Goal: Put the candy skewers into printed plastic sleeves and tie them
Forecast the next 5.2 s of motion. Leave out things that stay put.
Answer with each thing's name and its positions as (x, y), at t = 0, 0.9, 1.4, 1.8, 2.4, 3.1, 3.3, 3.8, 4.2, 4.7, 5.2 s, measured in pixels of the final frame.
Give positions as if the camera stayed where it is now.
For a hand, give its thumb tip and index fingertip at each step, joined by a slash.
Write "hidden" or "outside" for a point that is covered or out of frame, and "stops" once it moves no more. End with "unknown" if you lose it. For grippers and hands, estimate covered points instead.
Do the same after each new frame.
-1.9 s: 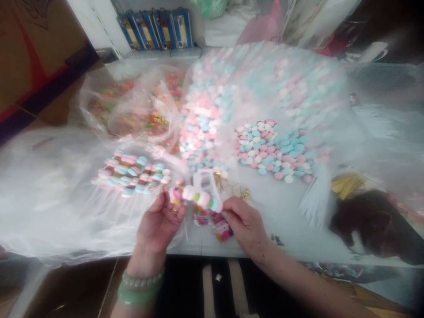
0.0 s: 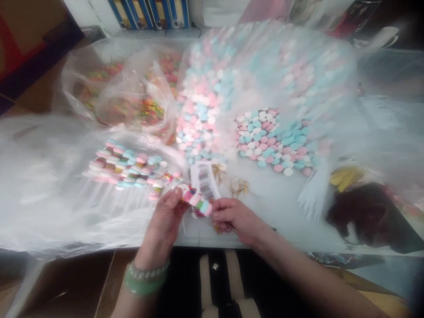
left hand: (181, 188)/(184, 188) (176, 182)/(181, 178) (179, 181)/(186, 181) (180, 183)/(189, 183) (181, 183)/(190, 185) (177, 183)/(180, 176) (177, 184)/(182, 178) (182, 185)/(184, 180) (180, 185)/(184, 183) (185, 185)/(189, 181) (176, 185)/(183, 181)

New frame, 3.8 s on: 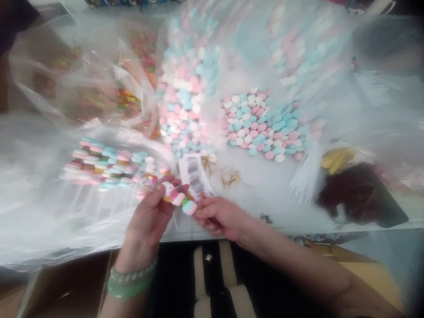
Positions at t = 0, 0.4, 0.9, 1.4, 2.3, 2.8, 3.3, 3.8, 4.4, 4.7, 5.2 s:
marshmallow skewer with green candy: (180, 199) (181, 198) (183, 194) (179, 199) (175, 198) (171, 194) (171, 188) (174, 187) (172, 184) (162, 177) (158, 180)
clear sleeve with pink print: (162, 185) (162, 188) (164, 185) (158, 188) (158, 189) (154, 186) (163, 184) (169, 184) (171, 183) (162, 178) (159, 181)
left hand: (166, 182)/(170, 176) (165, 182)/(170, 179) (170, 181)/(174, 178) (160, 182)/(168, 178) (159, 187)/(169, 184) (162, 184)/(167, 179) (173, 186)/(178, 184) (181, 188)/(187, 187) (175, 181)/(183, 182) (178, 184)/(179, 182) (190, 197)/(190, 188)
right hand: (196, 216)/(197, 215) (195, 210)/(197, 216) (197, 208)/(197, 210) (197, 214)/(198, 212) (192, 215)/(193, 213) (194, 212)/(184, 213) (193, 207)/(191, 212) (194, 205)/(192, 211) (192, 203)/(191, 207) (194, 205)/(193, 209) (193, 203)/(182, 206)

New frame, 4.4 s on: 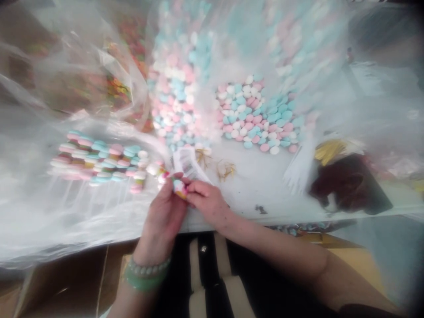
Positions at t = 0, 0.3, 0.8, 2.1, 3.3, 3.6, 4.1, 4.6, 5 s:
marshmallow skewer with green candy: (166, 178) (155, 171) (151, 174) (165, 183) (201, 162) (195, 165) (192, 169) (180, 169) (189, 171)
clear sleeve with pink print: (164, 177) (155, 172) (152, 174) (165, 183) (201, 162) (195, 165) (192, 169) (180, 168) (189, 171)
left hand: (169, 174)/(177, 175) (172, 178)/(173, 175) (184, 190)/(184, 181) (180, 206)/(183, 216) (201, 189)/(197, 200) (197, 191)/(197, 196) (192, 188)/(192, 197) (187, 188)/(189, 192) (190, 192)/(188, 196)
right hand: (187, 196)/(186, 200) (189, 198)/(188, 202) (187, 196)/(176, 199) (164, 202)/(170, 197) (204, 187)/(193, 188) (196, 192)/(184, 194) (197, 190)/(200, 189) (201, 195)/(192, 196) (203, 207)/(192, 211)

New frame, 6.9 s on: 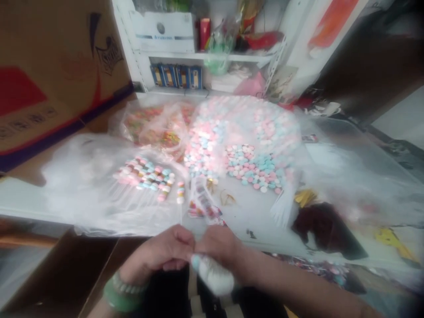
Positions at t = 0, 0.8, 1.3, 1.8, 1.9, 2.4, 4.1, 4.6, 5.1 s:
marshmallow skewer with green candy: (212, 273) (162, 254) hidden hidden hidden hidden hidden hidden hidden
clear sleeve with pink print: (214, 275) (161, 256) hidden hidden hidden hidden hidden hidden hidden
marshmallow skewer with yellow candy: (180, 192) (180, 192) (180, 192) (180, 192) (182, 195) (180, 196) (199, 202) (208, 191) (228, 190)
left hand: (196, 254)/(188, 261) (169, 223)/(177, 236) unknown
right hand: (194, 262)/(200, 266) (173, 225)/(181, 230) (156, 220)/(159, 225) (177, 189)/(179, 191) (179, 206)/(182, 205) (191, 206)/(188, 210) (207, 210)/(205, 211) (217, 200)/(218, 200) (230, 201)/(230, 203)

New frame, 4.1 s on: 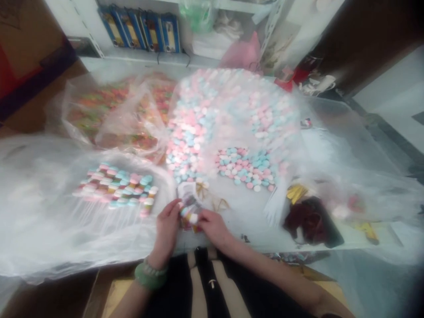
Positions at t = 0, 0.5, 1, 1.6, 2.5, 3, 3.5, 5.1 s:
marshmallow skewer with yellow candy: (188, 213) (199, 203) (221, 197) (206, 208) (414, 192) (374, 209) (314, 184) (202, 188)
clear sleeve with pink print: hidden hidden hidden hidden hidden (327, 216) (279, 206) (195, 205)
left hand: (180, 204)/(182, 200) (178, 195)/(177, 189) (183, 209)/(183, 214) (184, 215)/(184, 206) (285, 243)/(293, 247) unknown
right hand: (199, 224)/(197, 226) (209, 217)/(210, 216) (223, 216)/(223, 215) (214, 216)/(214, 223) (354, 197)/(353, 207) (344, 213)/(341, 223) (297, 199)/(293, 200) (199, 205)/(198, 207)

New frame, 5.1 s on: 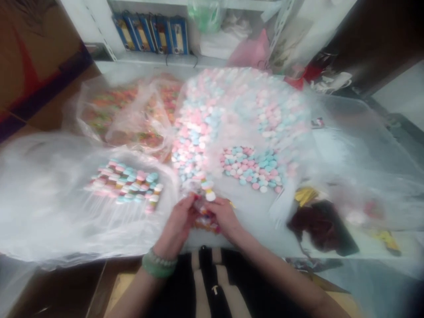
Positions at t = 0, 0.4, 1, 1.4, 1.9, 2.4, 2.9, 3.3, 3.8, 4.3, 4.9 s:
marshmallow skewer with yellow candy: (206, 186) (205, 191) (200, 202) (200, 202) (200, 205) (198, 207) (200, 207) (201, 203) (201, 206) stops
clear sleeve with pink print: (198, 202) (186, 196) (177, 195) (179, 195) (176, 195) (174, 197) (176, 199) (175, 200) (179, 199) (186, 197) (186, 196)
left hand: (198, 193)/(200, 196) (176, 194)/(177, 193) (166, 192)/(168, 191) (166, 193)/(167, 190) (166, 190)/(167, 190) (167, 192)/(169, 191) (167, 193)/(169, 192) (167, 194)/(169, 192) (171, 192)/(174, 192) (186, 191)/(184, 190) (188, 191)/(187, 189)
right hand: (202, 203)/(202, 205) (212, 207)/(211, 212) (216, 216)/(211, 221) (221, 214)/(215, 221) (223, 215)/(216, 216) (220, 215)/(215, 215) (216, 218)/(211, 220) (214, 220)/(212, 218) (220, 214)/(214, 218) (216, 218)/(212, 222) (216, 217)/(211, 220)

